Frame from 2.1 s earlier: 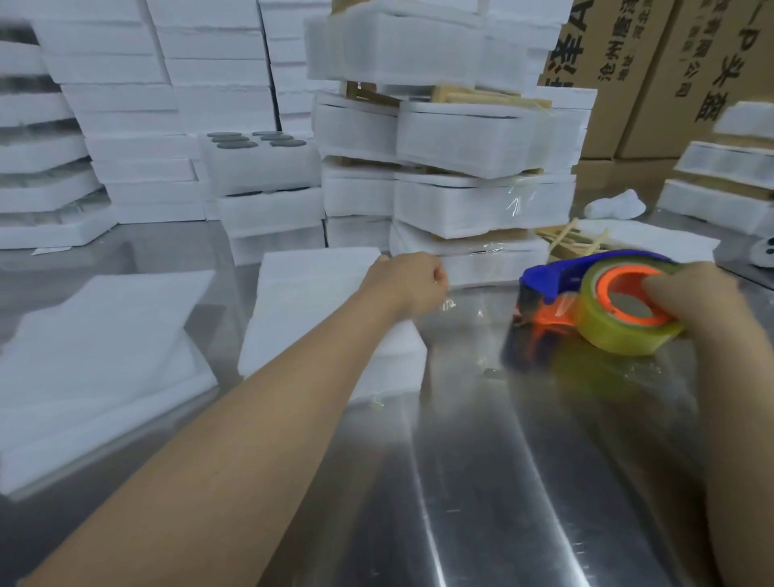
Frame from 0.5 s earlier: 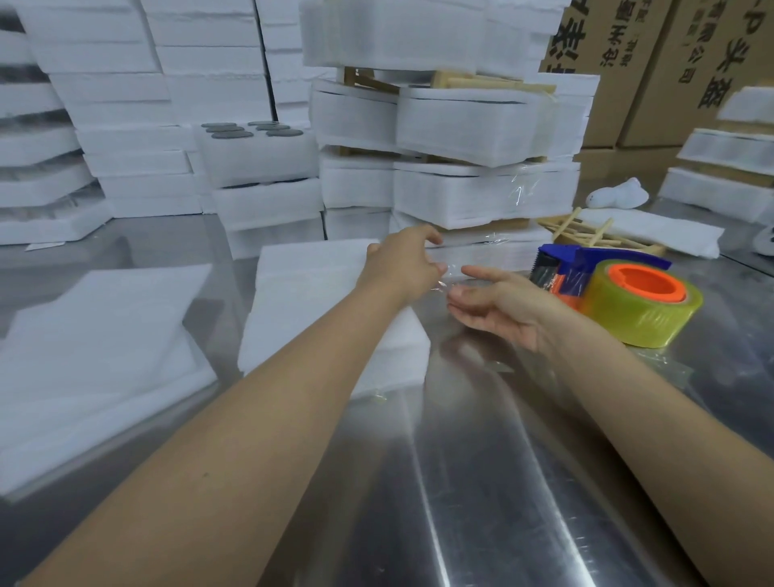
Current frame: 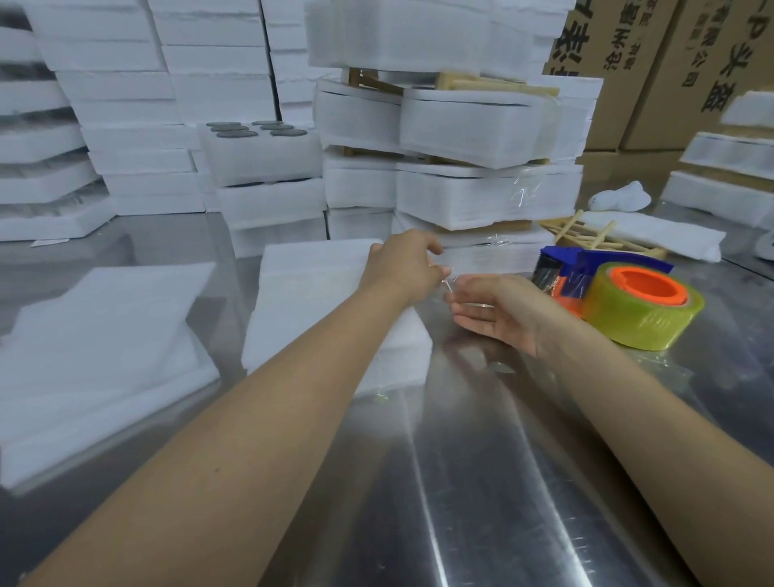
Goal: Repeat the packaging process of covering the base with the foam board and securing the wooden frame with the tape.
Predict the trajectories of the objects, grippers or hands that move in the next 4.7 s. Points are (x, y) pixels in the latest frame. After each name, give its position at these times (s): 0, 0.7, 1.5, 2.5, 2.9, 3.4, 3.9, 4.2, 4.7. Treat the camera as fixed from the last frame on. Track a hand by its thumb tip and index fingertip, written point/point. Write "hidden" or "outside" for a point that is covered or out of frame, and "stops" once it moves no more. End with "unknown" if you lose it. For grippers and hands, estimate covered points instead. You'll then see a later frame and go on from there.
white foam base holding cups: (394, 363) (394, 363) (394, 363) (330, 381) (318, 379) (313, 373) (309, 368) stops
white foam cover board: (314, 297) (314, 297) (314, 297) (328, 289) (313, 273) (311, 281) (314, 286) (316, 284) (273, 295)
piece of clear tape: (446, 284) (448, 280) (427, 298) (327, 267) (312, 255) (314, 267) (335, 279) (355, 261) (405, 246)
left hand: (448, 262)/(440, 249) (442, 269)/(444, 274) (414, 232)/(413, 222) (246, 249)/(293, 263) (230, 259)/(278, 265) (239, 265)/(281, 281) (265, 271)/(301, 286) (269, 263)/(269, 231) (426, 251)/(394, 252)
right hand: (452, 283)/(448, 282) (451, 276)/(447, 280) (414, 316)/(434, 292) (399, 291)/(399, 291) (387, 298)/(399, 281) (392, 301)/(402, 283) (445, 270)/(448, 254) (453, 211)/(467, 195) (412, 230)/(403, 179)

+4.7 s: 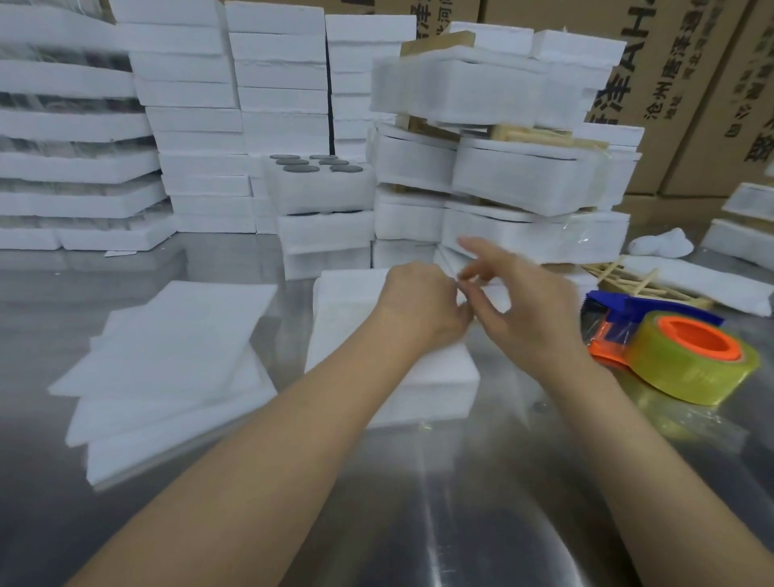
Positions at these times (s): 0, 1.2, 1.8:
piece of clear tape: (460, 284) (98, 290) (329, 310)
left hand: (479, 289)/(444, 288) (35, 263)/(56, 242) (353, 299)/(363, 271)
right hand: (470, 271)/(469, 226) (427, 325)/(405, 303) (393, 294)/(384, 269)

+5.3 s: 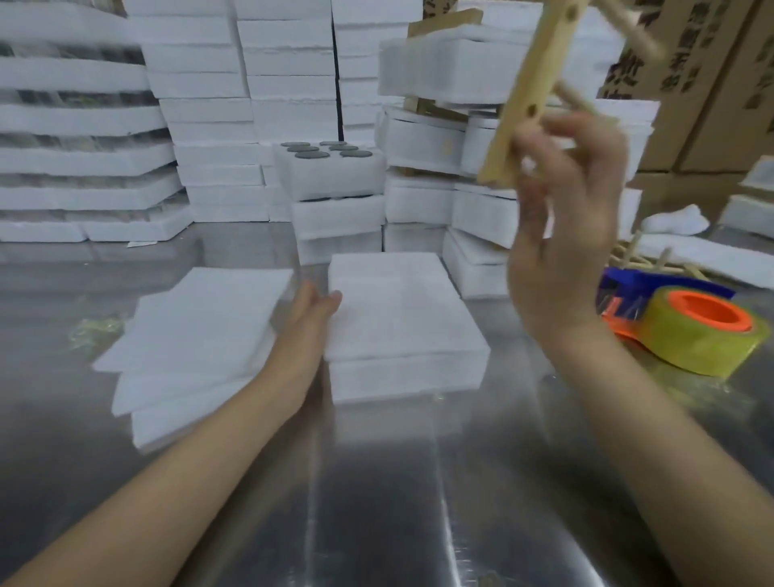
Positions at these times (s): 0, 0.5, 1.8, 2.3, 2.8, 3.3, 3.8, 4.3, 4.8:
blue and orange tape dispenser: (680, 320) (680, 320) (680, 320) (667, 321) (541, 226) (419, 253) (528, 226) (545, 246) (539, 271)
wooden frame with three pegs: (550, 73) (383, 287) (389, 289) stops
white foam cover board: (203, 321) (203, 321) (204, 207) (99, 313) stops
left hand: (341, 299)/(340, 295) (346, 301)/(326, 276) (160, 255)/(161, 276) (311, 341)/(319, 339) (320, 247)/(343, 286) (316, 251)/(346, 271) (149, 202)/(141, 228) (263, 254)/(271, 297) (311, 317)/(304, 348)
right hand: (550, 153)/(529, 123) (387, 311)/(368, 292) (499, 247)/(476, 243) outside/(756, 238) (584, 221)/(568, 202) (474, 267)/(466, 228) (552, 238)/(586, 169) (574, 237)/(596, 193) (563, 269)/(575, 228)

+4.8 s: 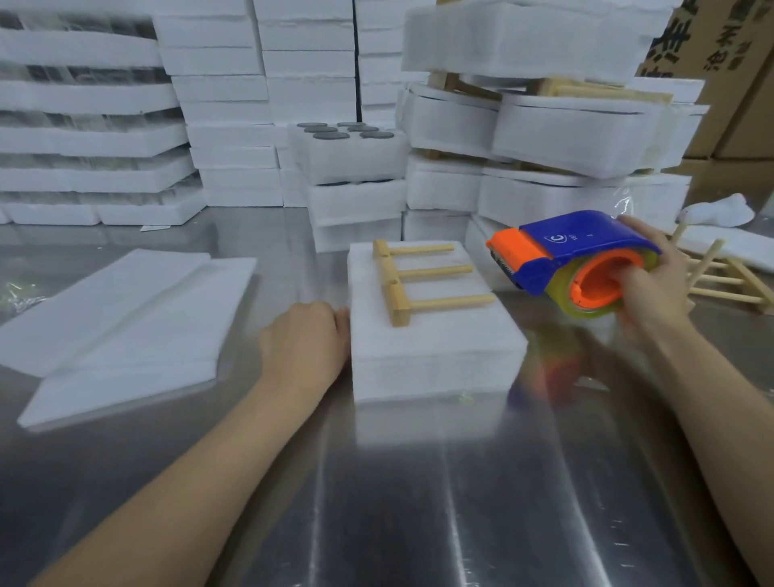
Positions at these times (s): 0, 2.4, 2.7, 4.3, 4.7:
blue and orange tape dispenser: (577, 263) hidden hidden (704, 301) (704, 301)
white foam cover board: (429, 299) (429, 299) (429, 299) (428, 290) (422, 281)
wooden frame with three pegs: (415, 277) (415, 277) (415, 277) (422, 263) (409, 256)

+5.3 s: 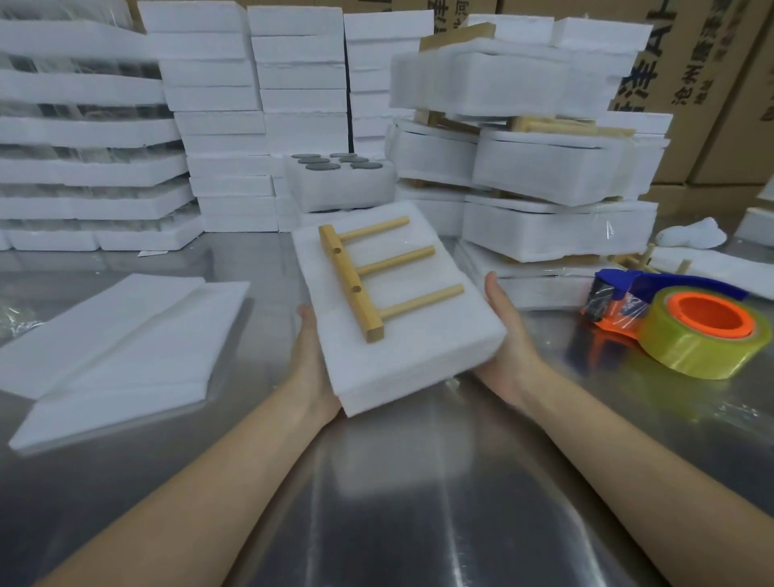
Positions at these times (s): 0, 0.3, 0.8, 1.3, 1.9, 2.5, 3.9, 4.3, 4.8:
white foam base holding cups: (411, 369) (381, 337) (426, 331) (426, 320) (408, 326) (267, 280) (231, 263) stops
white foam cover board: (397, 290) (375, 286) (424, 281) (424, 271) (397, 271) (259, 225) (236, 236) stops
wooden frame with three pegs: (377, 270) (374, 273) (418, 269) (418, 262) (389, 259) (257, 209) (238, 225) (229, 223) (230, 229)
white foam base holding cups: (341, 182) (341, 182) (341, 182) (341, 182) (341, 182) (341, 182) (341, 182) (341, 182) (326, 174)
left hand: (305, 298)/(350, 301) (310, 299)/(347, 294) (406, 311)/(406, 316) (401, 317)/(388, 288) (349, 261)/(339, 276) (185, 242)/(204, 233) (294, 299)/(260, 270) (293, 308)/(287, 261) (306, 308)/(301, 272)
right hand: (484, 273)/(431, 281) (417, 359)/(423, 296) (453, 337)/(473, 301) (439, 356)/(455, 278) (452, 339)/(453, 282) (304, 304)/(322, 248) (266, 272)/(268, 223) (283, 259)/(266, 211) (325, 196)/(319, 168)

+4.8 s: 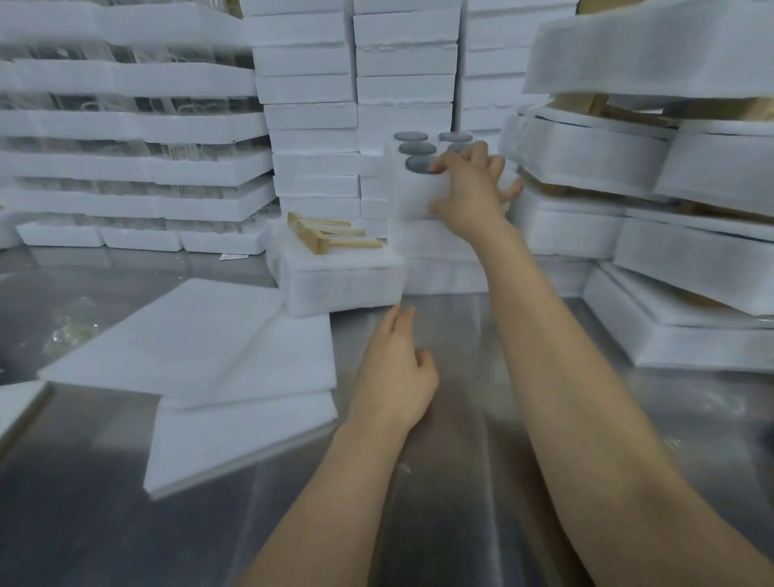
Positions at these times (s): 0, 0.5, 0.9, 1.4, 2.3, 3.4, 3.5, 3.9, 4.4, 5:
white foam base holding cups: (339, 282) (339, 282) (339, 282) (339, 282) (339, 282) (349, 292) (351, 286) (347, 283) (371, 304) (371, 304)
white foam cover board: (339, 249) (339, 249) (339, 249) (339, 249) (339, 249) (345, 266) (348, 255) (347, 248) (374, 265) (374, 265)
wooden frame with three pegs: (329, 235) (329, 235) (329, 235) (329, 235) (329, 235) (337, 251) (340, 241) (351, 234) (378, 248) (378, 248)
white foam base holding cups: (438, 176) (589, 285) (603, 418) (564, 335) stops
white foam cover board: (175, 339) (175, 339) (175, 339) (165, 362) (321, 463) (528, 500) (528, 493) (526, 485) outside (609, 382)
left hand: (415, 345)/(407, 297) (408, 320)/(393, 276) (326, 327)/(328, 286) (219, 357)/(224, 337) (398, 373)/(431, 388) (393, 319)/(304, 269) (349, 311)/(306, 252) (323, 295)/(289, 290) (427, 305)/(423, 275) (519, 356)/(499, 327)
right hand: (436, 202)/(432, 169) (536, 352)/(534, 282) (596, 502)/(564, 433) (646, 372)/(628, 341) (631, 383)/(613, 363) (590, 459)/(564, 416) (592, 464)/(557, 413) (584, 441)/(549, 403) (773, 312)/outside (659, 380)/(649, 343)

